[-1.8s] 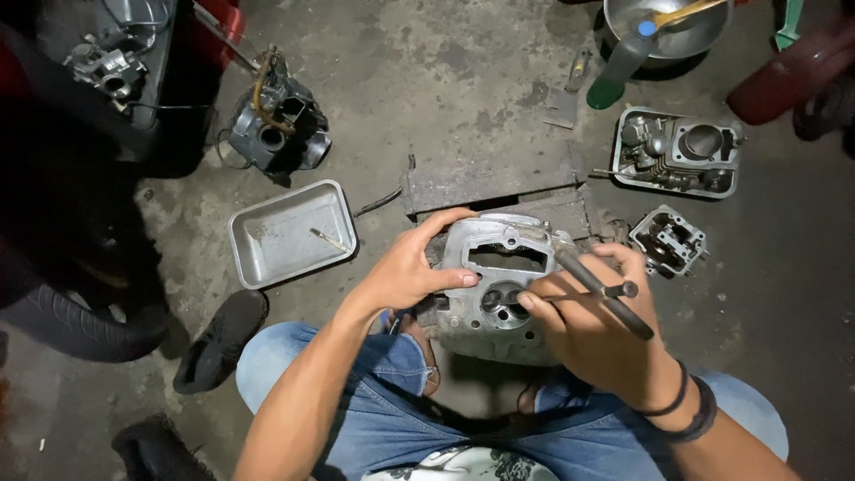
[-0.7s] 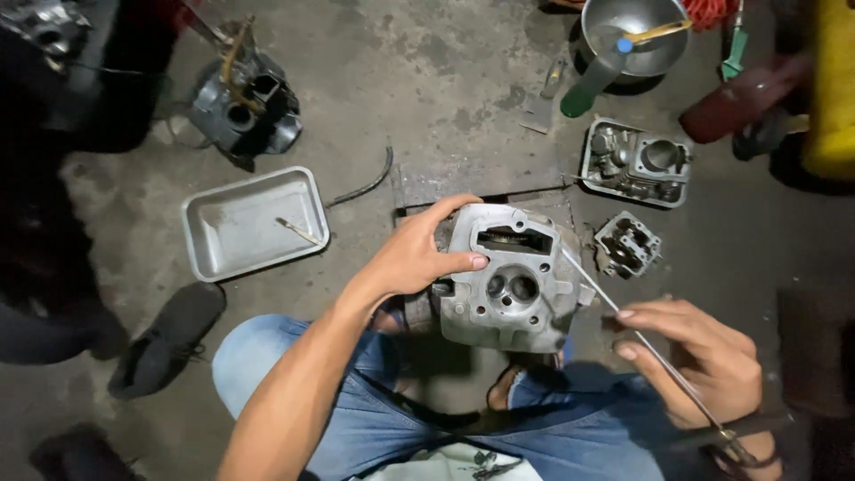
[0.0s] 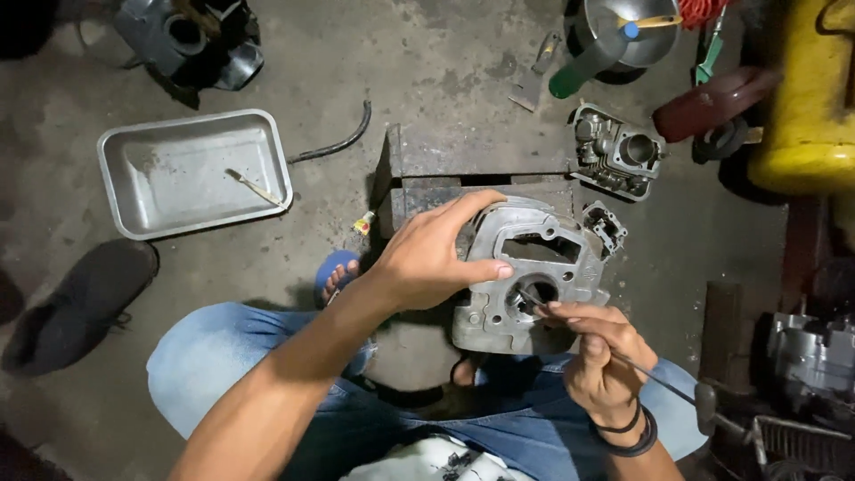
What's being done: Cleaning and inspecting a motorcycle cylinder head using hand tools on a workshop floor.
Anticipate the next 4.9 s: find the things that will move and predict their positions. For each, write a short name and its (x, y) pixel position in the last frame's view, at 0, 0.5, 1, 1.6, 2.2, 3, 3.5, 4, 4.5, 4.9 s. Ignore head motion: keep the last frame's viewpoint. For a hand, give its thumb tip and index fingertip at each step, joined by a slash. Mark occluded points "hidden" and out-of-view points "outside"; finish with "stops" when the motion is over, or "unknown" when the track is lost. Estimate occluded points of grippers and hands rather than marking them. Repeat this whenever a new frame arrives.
long metal T-handle tool: (631, 362) (636, 347) (638, 345) (634, 348) (633, 341) (632, 335) (639, 344) (620, 380) stops
right hand: (590, 329)/(575, 326) (597, 318)/(580, 326) (601, 316)/(584, 320) (594, 316)/(581, 320) (593, 311)/(581, 318) (592, 307)/(579, 312) (564, 317)/(567, 312) (558, 333)/(552, 324) (551, 344)/(558, 337) (550, 338)/(563, 344)

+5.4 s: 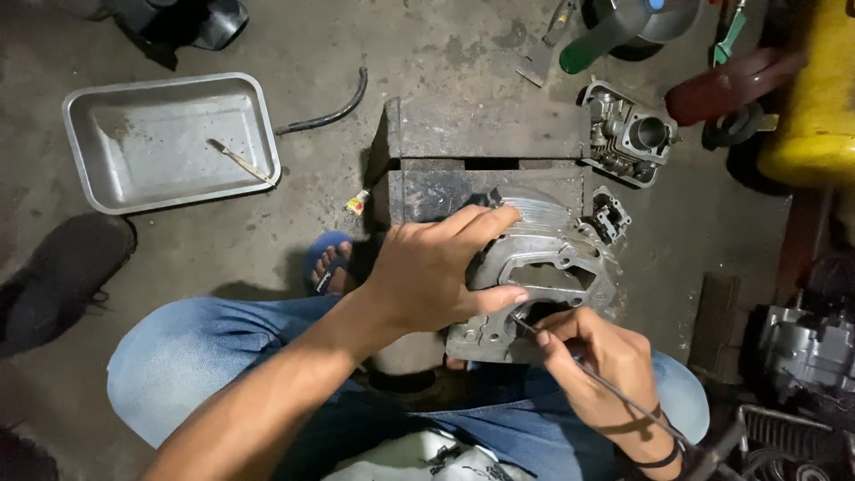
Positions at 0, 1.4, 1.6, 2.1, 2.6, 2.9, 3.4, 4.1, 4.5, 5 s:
long metal T-handle tool: (617, 391) (597, 408) (600, 408) (601, 401) (609, 396) (598, 402) (597, 404) (602, 408) stops
right hand: (542, 344)/(557, 352) (539, 351)/(552, 355) (540, 352)/(552, 350) (541, 352)/(553, 356) (540, 347)/(555, 355) (541, 355)/(552, 353) (537, 359)/(553, 365) (534, 362)/(549, 368) stops

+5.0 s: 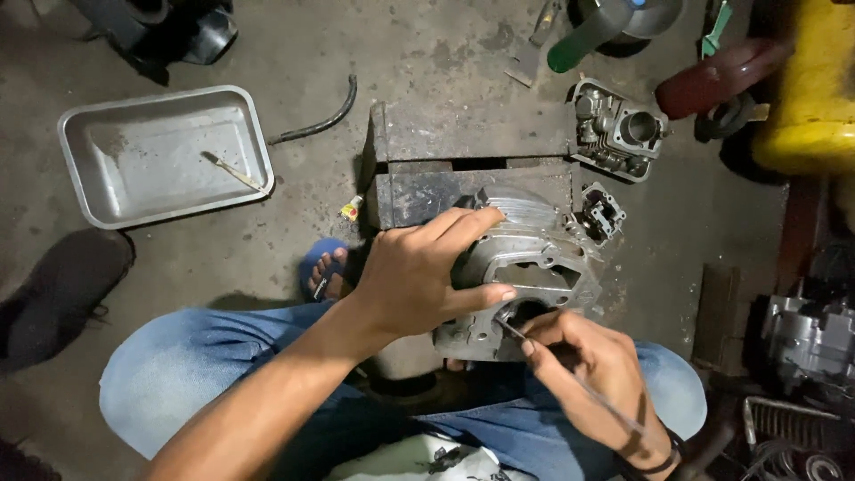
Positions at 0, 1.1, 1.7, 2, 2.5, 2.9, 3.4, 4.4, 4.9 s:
long metal T-handle tool: (597, 397) (595, 400) (594, 409) (603, 410) (621, 395) (607, 405) (610, 399) (600, 405) (588, 405)
right hand: (528, 353)/(538, 362) (527, 352)/(539, 361) (525, 352)/(539, 363) (526, 350)/(536, 361) (534, 341)/(543, 353) (536, 346)/(540, 353) (525, 459)/(533, 470) (533, 347)/(540, 356) (533, 346)/(532, 336)

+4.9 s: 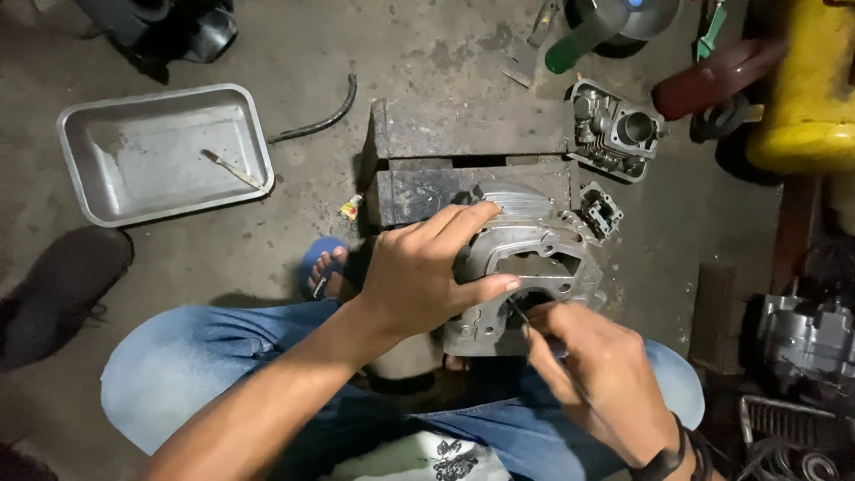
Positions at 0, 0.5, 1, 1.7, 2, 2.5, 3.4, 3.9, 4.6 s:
long metal T-handle tool: (586, 400) (586, 400) (586, 398) (601, 387) (582, 395) (582, 394) (588, 386) (601, 379) (604, 376)
left hand: (512, 280)/(493, 208) (508, 279)/(492, 208) (506, 274)/(493, 202) (507, 273)/(492, 200) (508, 270)/(492, 199) (511, 270)/(494, 198) (513, 262)/(489, 194) (509, 259)/(488, 188) (506, 266)/(492, 195)
right hand: (532, 341)/(531, 332) (533, 335)/(542, 339) (532, 337)/(541, 341) (537, 328)/(550, 332) (533, 328)/(540, 327) (534, 324)/(543, 327) (560, 353)/(548, 330) (538, 329)/(555, 326) (538, 329)/(559, 332)

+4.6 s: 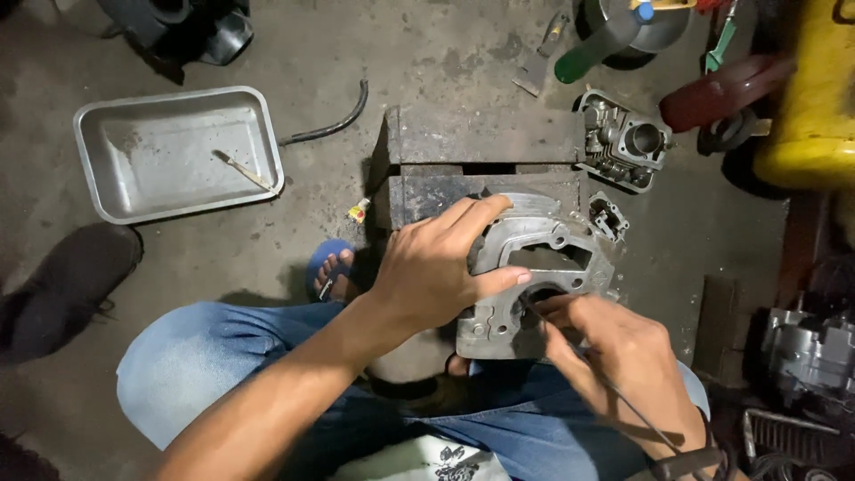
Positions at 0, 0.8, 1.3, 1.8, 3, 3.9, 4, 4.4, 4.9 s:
large finned silver cylinder head: (534, 275) (530, 275) (530, 279) (527, 281) (560, 282) (687, 353) (687, 353) (687, 353) (558, 287)
long metal T-handle tool: (612, 389) (599, 390) (600, 391) (605, 394) (693, 345) (687, 314) (664, 319) (659, 324) (637, 297)
left hand: (516, 274)/(505, 203) (517, 269)/(502, 199) (515, 270)/(500, 199) (515, 269)/(499, 197) (483, 238)/(465, 182) (534, 388)/(525, 385) (532, 415)/(532, 402) (518, 358)/(552, 365) (413, 305)/(435, 196)
right hand: (546, 339)/(567, 343) (543, 336)/(544, 311) (541, 337)/(542, 317) (539, 336)/(541, 322) (644, 271)/(659, 261) (662, 247)/(682, 243) (640, 251)/(655, 247) (617, 261)/(628, 249) (622, 236)/(605, 228)

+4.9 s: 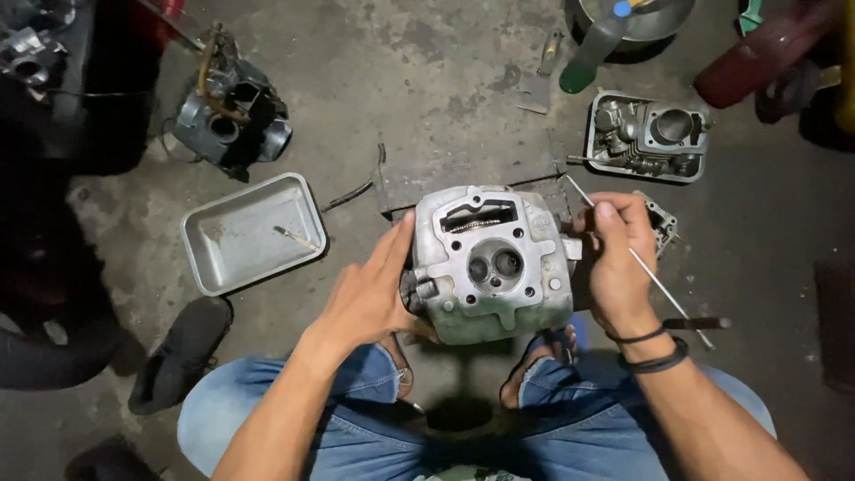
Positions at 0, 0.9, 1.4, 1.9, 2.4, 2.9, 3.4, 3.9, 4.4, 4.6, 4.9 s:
large finned silver cylinder head: (492, 265) (488, 257) (478, 265) (471, 267) (472, 254) stops
long metal T-handle tool: (640, 262) (657, 226) (654, 262) (656, 276) (644, 272) (650, 274) (648, 268) (704, 260) (666, 218) (683, 212) (696, 217)
left hand: (427, 311)/(414, 214) (458, 314)/(406, 192) (439, 273)/(398, 211) (408, 248)/(396, 237) (419, 256)/(389, 195) (392, 243)/(365, 194) (355, 237)/(329, 180) (371, 235)/(350, 194) (391, 246)/(384, 214) (395, 248)/(386, 216) (393, 250)/(388, 221)
right hand: (604, 205)/(589, 202) (597, 183)/(574, 184) (586, 210)/(551, 201) (580, 216)/(547, 211) (574, 216)/(546, 209) (597, 211)/(581, 193) (593, 218)/(607, 206) (632, 204)/(608, 226) (641, 211)/(620, 220) (668, 208)/(630, 215) (677, 216)/(640, 227)

